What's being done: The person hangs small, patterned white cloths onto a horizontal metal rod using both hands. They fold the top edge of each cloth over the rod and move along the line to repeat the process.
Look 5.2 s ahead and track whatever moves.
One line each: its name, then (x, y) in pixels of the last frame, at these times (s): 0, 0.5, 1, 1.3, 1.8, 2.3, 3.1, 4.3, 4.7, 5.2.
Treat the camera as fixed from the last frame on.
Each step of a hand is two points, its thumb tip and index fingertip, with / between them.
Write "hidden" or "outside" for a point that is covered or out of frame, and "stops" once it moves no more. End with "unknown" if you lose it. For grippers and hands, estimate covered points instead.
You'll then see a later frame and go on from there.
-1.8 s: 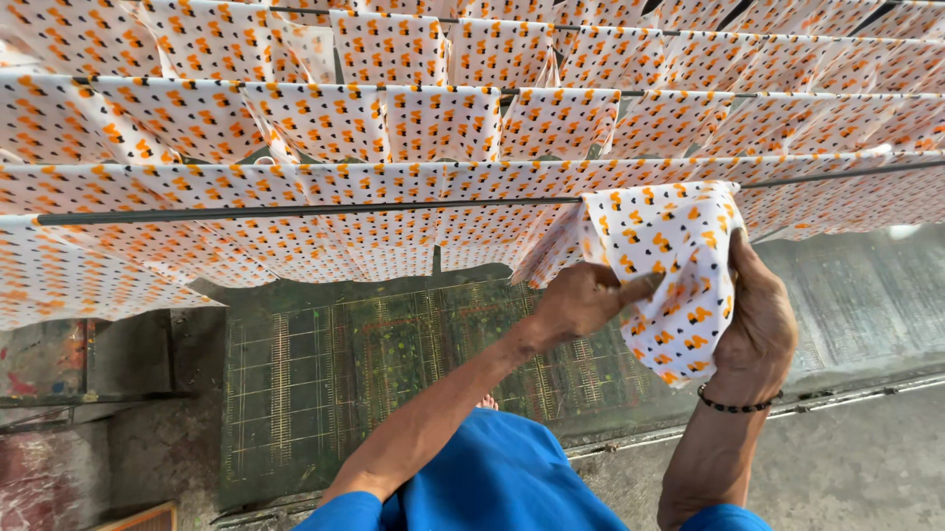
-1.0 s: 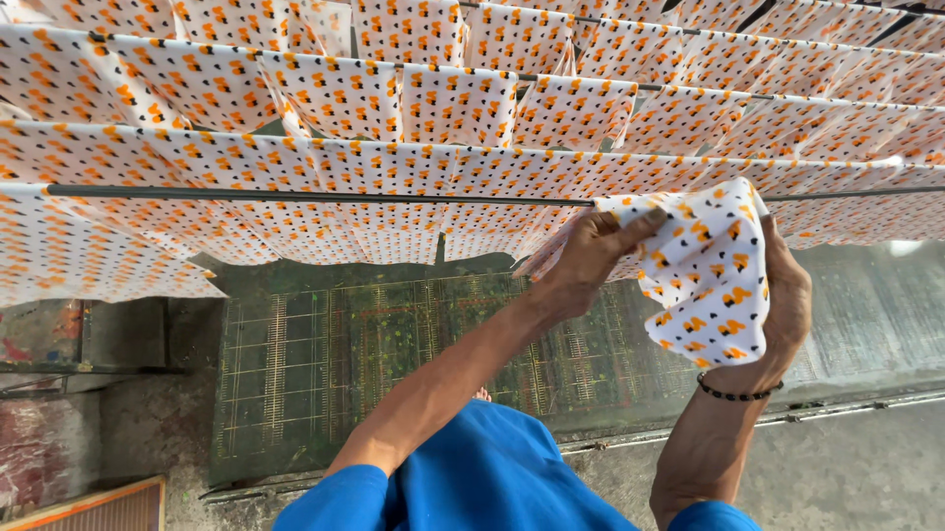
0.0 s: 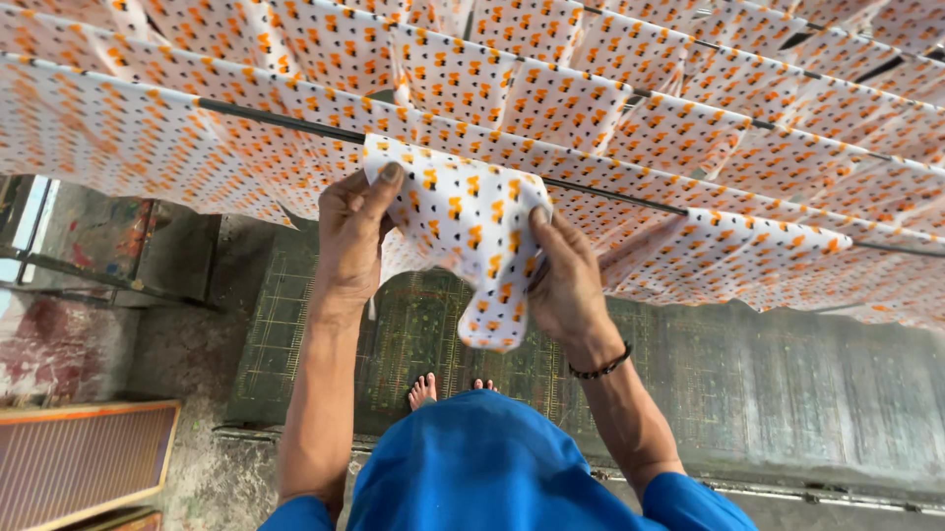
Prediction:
white cloth with orange and black print: (465, 229) (438, 212) (414, 230) (426, 203) (429, 204) (378, 202) (323, 176) stops
left hand: (402, 167)/(411, 173) (384, 180)/(386, 183) (365, 203)/(370, 215) (375, 187)/(370, 193) (364, 189)/(365, 196) (317, 177)/(320, 179) (482, 299)/(482, 263) (736, 312)/(739, 296) (710, 303)/(706, 292) (711, 318)/(714, 297)
right hand: (539, 213)/(515, 205) (497, 218)/(494, 207) (468, 230)/(468, 220) (469, 212)/(474, 203) (476, 212)/(481, 215) (418, 210)/(417, 211) (528, 271)/(535, 265) (794, 308)/(783, 301) (802, 321)/(793, 298) (775, 313)/(767, 301)

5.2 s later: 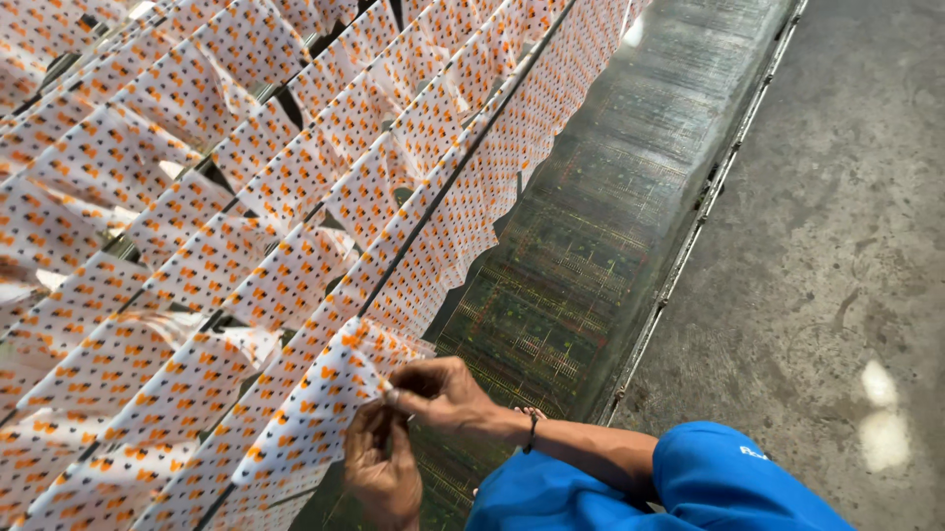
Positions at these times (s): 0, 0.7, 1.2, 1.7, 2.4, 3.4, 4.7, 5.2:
white cloth with orange and black print: (317, 406) (336, 408) (366, 435) (263, 498) outside outside outside outside
left hand: (396, 420)/(378, 405) (365, 435)/(339, 433) (309, 466)/(333, 482) outside outside outside (394, 404)/(369, 390) (379, 372)/(361, 361)
right hand: (391, 400)/(384, 390) (376, 407)/(374, 403) (376, 374)/(351, 397) (277, 427)/(265, 433) outside outside (384, 362)/(385, 354) (372, 342)/(372, 335)

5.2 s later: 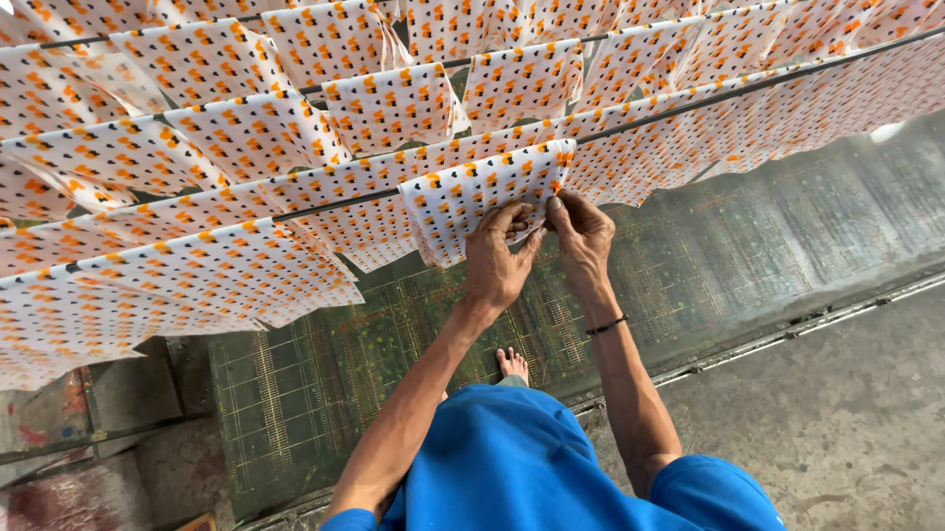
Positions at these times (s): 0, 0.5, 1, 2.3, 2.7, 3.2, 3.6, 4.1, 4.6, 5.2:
white cloth with orange and black print: (484, 196) (483, 203) (486, 206) (445, 216) (373, 273) (367, 245) (364, 250) (361, 243) (377, 243) (377, 243)
stack of white patterned cloths: (461, 217) (461, 217) (461, 217) (461, 217) (461, 217) (461, 217) (473, 220) (540, 199) (747, 120) (779, 137)
left hand: (539, 225)/(530, 205) (534, 230)/(537, 215) (523, 230)/(529, 218) (343, 212)/(366, 220) (296, 249)/(312, 277) (294, 254)/(304, 260) (286, 248)/(297, 251) (289, 247)/(295, 252) (522, 223)/(491, 213) (785, 199)/(761, 184)
right hand: (551, 198)/(551, 192) (547, 219)/(545, 216) (536, 225)/(541, 219) (504, 199)/(494, 192) (421, 230)/(415, 226) (417, 250)/(426, 264) (543, 175)/(577, 153) (619, 155)/(626, 139) (777, 103)/(788, 91) (775, 172)/(772, 154)

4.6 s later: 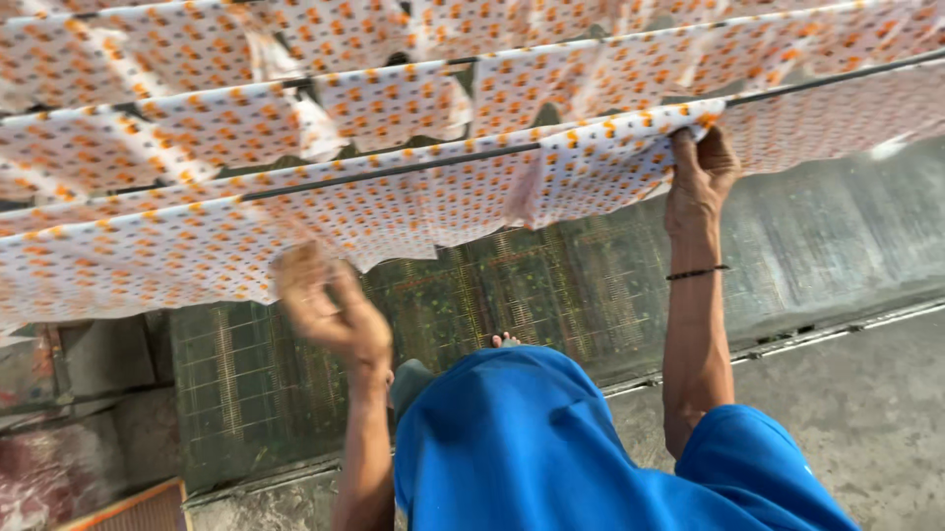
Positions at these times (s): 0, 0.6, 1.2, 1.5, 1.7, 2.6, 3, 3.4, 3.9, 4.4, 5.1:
white cloth with orange and black print: hidden (631, 178) (628, 188) (627, 192) (629, 193) (632, 188) (652, 188) (653, 213) (424, 257) (387, 246) (369, 245)
stack of white patterned cloths: (613, 159) (624, 187) stops
left hand: (335, 262)/(298, 250) (671, 242)/(649, 223) (664, 249)/(643, 234) (659, 254)/(642, 237) (652, 253)/(641, 239) (624, 243)/(634, 237) (600, 244)/(571, 228) (570, 169)/(585, 182) (326, 218)/(346, 230) (332, 237)/(343, 243) (312, 247)/(319, 244)
right hand: (678, 134)/(690, 121) (659, 213)/(660, 193) (659, 231)/(654, 219) (658, 235)/(654, 222) (661, 234)/(657, 219) (687, 217)/(696, 217) (693, 193)/(680, 214) (722, 179)/(696, 180) (483, 211)/(466, 230) (441, 237)/(438, 227) (421, 241)/(423, 230)

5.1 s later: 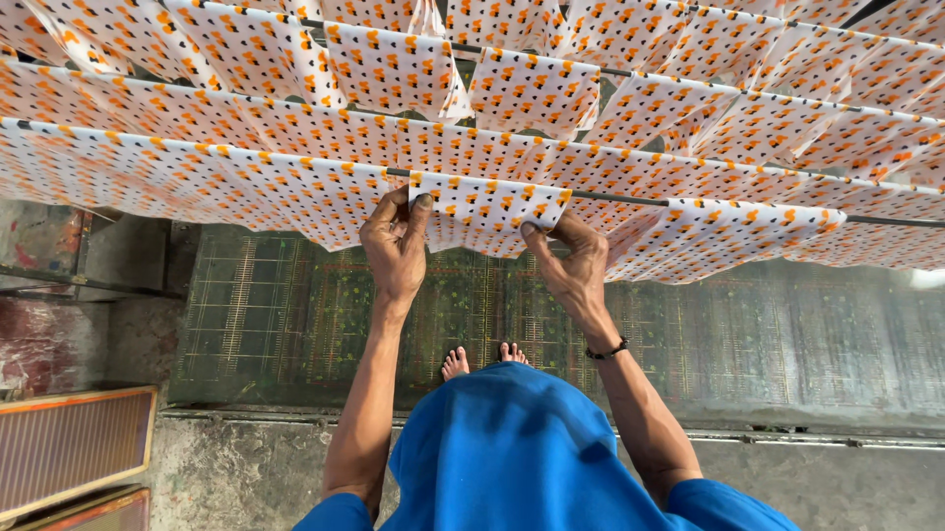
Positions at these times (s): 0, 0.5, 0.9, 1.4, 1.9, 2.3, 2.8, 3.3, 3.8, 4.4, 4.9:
white cloth with orange and black print: hidden hidden hidden hidden (731, 228) (741, 237) (811, 211) outside outside (749, 235) (735, 213)
stack of white patterned cloths: (731, 236) (731, 236) (731, 236) (731, 236) (731, 236) (731, 236) (789, 224) outside outside stops
left hand: (424, 202)/(428, 201) (420, 197)/(420, 199) (422, 210)/(393, 194) (593, 276)/(592, 269) (775, 268)/(757, 248) (753, 288)/(759, 281) (773, 219)/(698, 185) outside/(868, 229) (915, 228)/(896, 242) (669, 202)/(664, 211) (657, 190)/(645, 184)
right hand: (522, 226)/(525, 216) (518, 226)/(520, 219) (601, 252)/(608, 245) (801, 237)/(820, 226) (771, 252)/(776, 242) (833, 257)/(829, 255) (863, 208)/(838, 211) outside outside (806, 219)/(792, 209) (781, 208)/(774, 221)

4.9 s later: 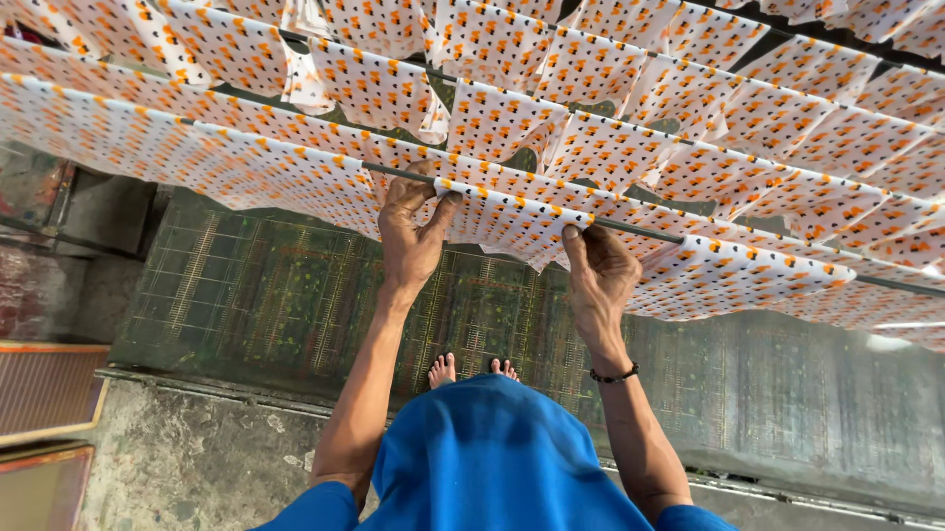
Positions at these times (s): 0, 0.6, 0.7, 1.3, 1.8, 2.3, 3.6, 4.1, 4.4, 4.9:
white cloth with orange and black print: (509, 224) (457, 211) stops
white cloth with orange and black print: hidden hidden hidden (724, 277) (737, 279) (757, 315) (584, 254) (577, 248) (603, 261) (588, 250)
left hand: (456, 194)/(450, 187) (416, 206)/(373, 197) (472, 226)/(428, 213) (741, 354)/(741, 318) (755, 343)/(753, 331) (683, 320)/(658, 291) (506, 212)/(506, 221) (482, 214)/(486, 221) (526, 219)/(525, 233) (535, 233)/(533, 243)
right hand: (568, 227)/(565, 239) (727, 294)/(736, 299) (764, 299)/(778, 306) (756, 316)/(763, 314) (765, 331)/(775, 330) (834, 325)/(816, 316) (648, 267)/(636, 252) (647, 258)/(637, 246) (675, 260)/(667, 260) (642, 275)/(634, 273)

